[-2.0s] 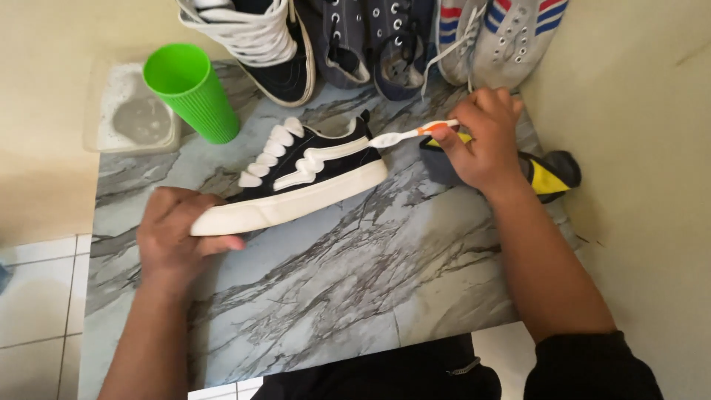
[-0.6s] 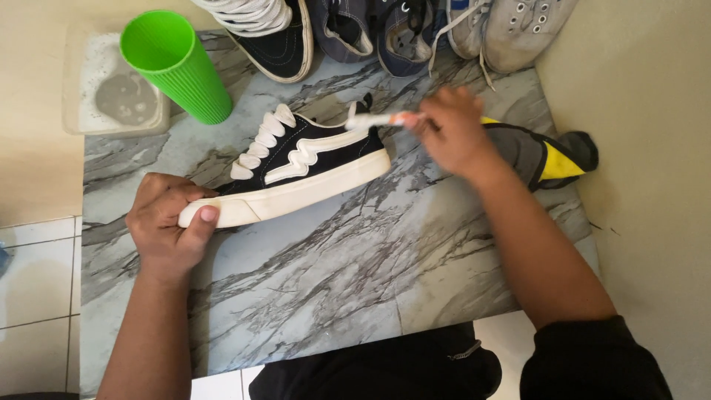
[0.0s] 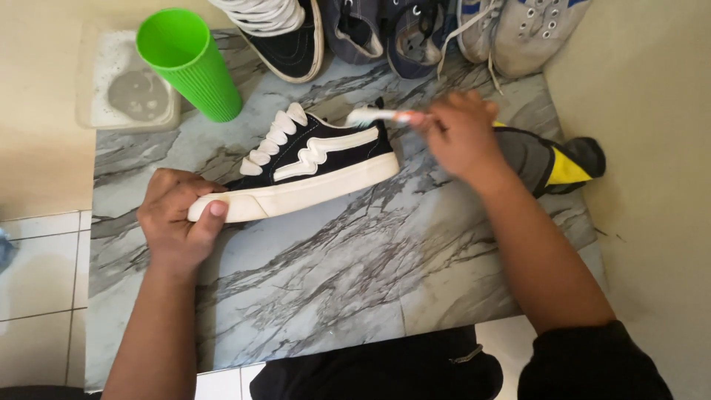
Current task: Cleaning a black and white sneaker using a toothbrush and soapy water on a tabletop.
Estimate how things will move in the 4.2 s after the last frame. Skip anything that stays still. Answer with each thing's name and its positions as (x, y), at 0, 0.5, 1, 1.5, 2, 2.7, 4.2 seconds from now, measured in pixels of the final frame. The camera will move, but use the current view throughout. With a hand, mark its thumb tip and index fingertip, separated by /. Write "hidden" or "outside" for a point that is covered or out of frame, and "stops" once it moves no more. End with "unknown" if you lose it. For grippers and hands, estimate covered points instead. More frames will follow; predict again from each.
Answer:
orange and white toothbrush: (408, 117) (410, 116) (380, 138) (390, 148) (394, 141) (352, 163) (409, 134)
right hand: (421, 123)/(436, 130) (413, 120)/(446, 128) (389, 141)/(421, 138) (397, 155)/(425, 140) (404, 145)/(428, 133) (363, 163)/(390, 152) (409, 143)/(436, 131)

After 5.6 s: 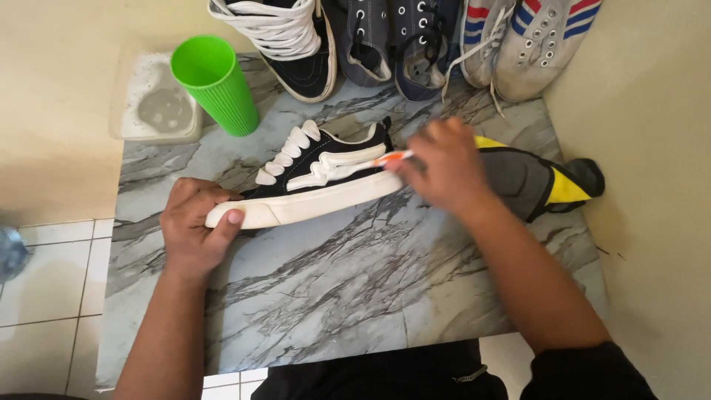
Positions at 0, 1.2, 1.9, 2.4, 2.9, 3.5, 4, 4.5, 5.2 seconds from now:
orange and white toothbrush: (390, 159) (416, 151) (417, 147) (422, 143) (417, 144) (428, 143) (428, 140) (430, 137) (391, 169)
right hand: (388, 168)/(412, 154) (418, 158)/(443, 159) (418, 154)/(446, 154) (422, 149)/(448, 146) (418, 152)/(448, 150) (426, 151)/(459, 149) (426, 147)/(457, 149) (428, 144)/(457, 147) (391, 176)/(419, 167)

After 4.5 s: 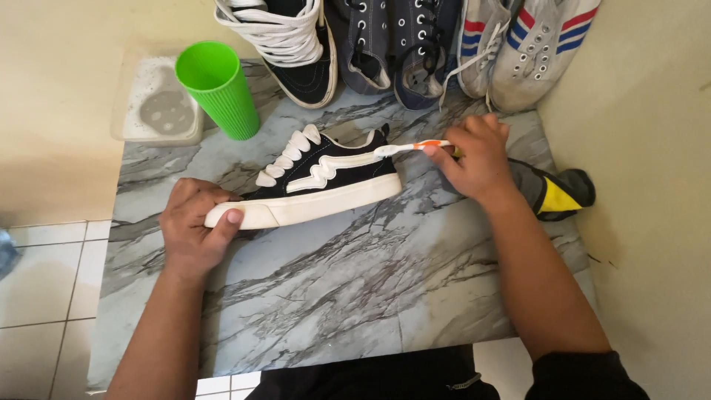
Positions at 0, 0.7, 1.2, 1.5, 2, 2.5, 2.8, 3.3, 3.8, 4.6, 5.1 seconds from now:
orange and white toothbrush: (428, 144) (390, 174) (424, 146) (396, 168) (386, 172) (393, 164) (415, 155) (416, 150) (407, 164) (423, 152) (428, 149)
right hand: (426, 151)/(454, 155) (390, 182)/(417, 174) (421, 153)/(450, 159) (399, 175)/(426, 171) (388, 178)/(409, 175) (394, 173)/(420, 169) (411, 160)/(440, 162) (412, 157)/(444, 161) (402, 170)/(432, 167) (420, 158)/(450, 161) (425, 158)/(455, 157)

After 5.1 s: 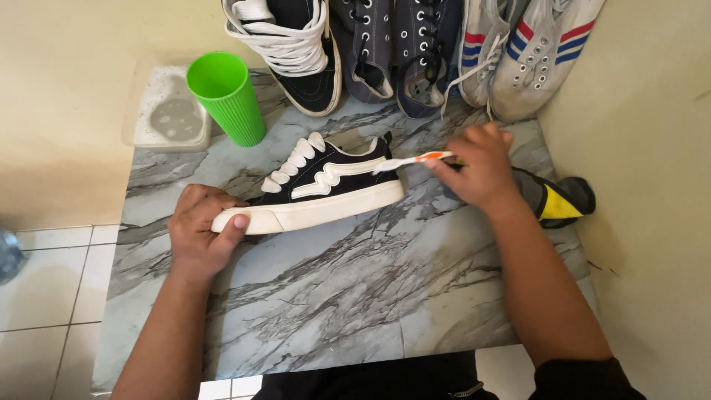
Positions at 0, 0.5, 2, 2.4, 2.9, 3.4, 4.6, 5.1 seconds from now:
orange and white toothbrush: (430, 157) (427, 157) (416, 166) (395, 177) (392, 179) (383, 178) (419, 157) (419, 153)
right hand: (426, 165)/(456, 165) (424, 165)/(451, 162) (414, 172)/(440, 163) (394, 184)/(418, 172) (393, 186)/(419, 177) (383, 184)/(408, 176) (417, 164)/(444, 163) (418, 159)/(443, 160)

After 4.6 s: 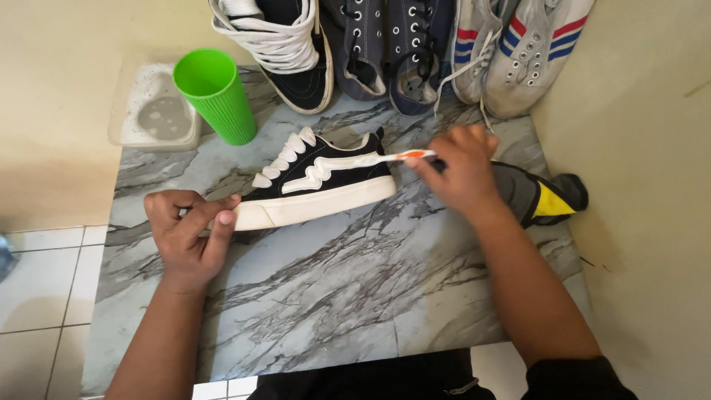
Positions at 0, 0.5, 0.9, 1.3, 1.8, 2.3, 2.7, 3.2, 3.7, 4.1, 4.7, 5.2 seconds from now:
orange and white toothbrush: (411, 154) (412, 151) (393, 156) (387, 163) (402, 152) (407, 151) (383, 163) (389, 160) (405, 142) (392, 114) (163, 118) (196, 137)
right hand: (409, 162)/(436, 161) (411, 157)/(436, 158) (391, 159)/(418, 167) (386, 172)/(413, 174) (399, 159)/(428, 165) (408, 155)/(431, 164) (381, 172)/(411, 178) (389, 170)/(423, 169) (405, 150)/(436, 158) (419, 144)/(414, 127) (217, 146)/(206, 147) (223, 142)/(225, 152)

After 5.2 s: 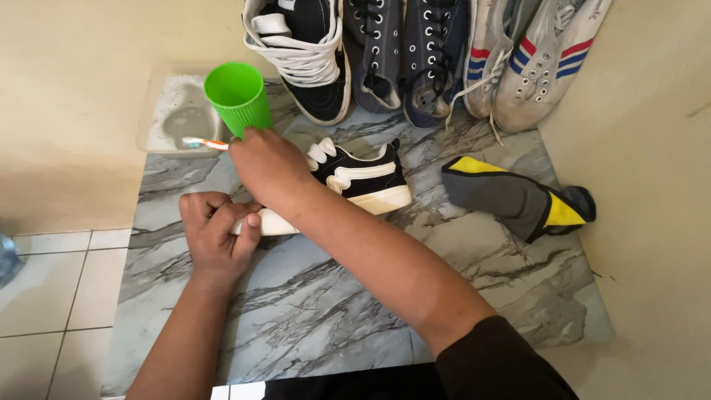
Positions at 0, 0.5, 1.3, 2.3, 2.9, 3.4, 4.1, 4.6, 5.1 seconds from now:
black and white low-top sneaker: (331, 189) (332, 188) (319, 191) (338, 232) (333, 224) stops
orange and white toothbrush: (221, 146) (224, 131) (275, 108) (436, 181) (435, 207) (423, 211) (418, 201) (419, 204) (428, 219)
left hand: (254, 213)/(257, 206) (255, 214)/(259, 205) (248, 212)/(253, 204) (358, 277)/(364, 184) (364, 222)/(349, 153) (357, 219)/(353, 163) stops
right hand: (246, 151)/(247, 160) (244, 147)/(241, 144) (335, 155)/(307, 114) (432, 221)/(428, 213) (451, 238)/(440, 206) (438, 246)/(431, 215) (431, 226)/(421, 199) (435, 238)/(421, 206) (447, 255)/(436, 229)

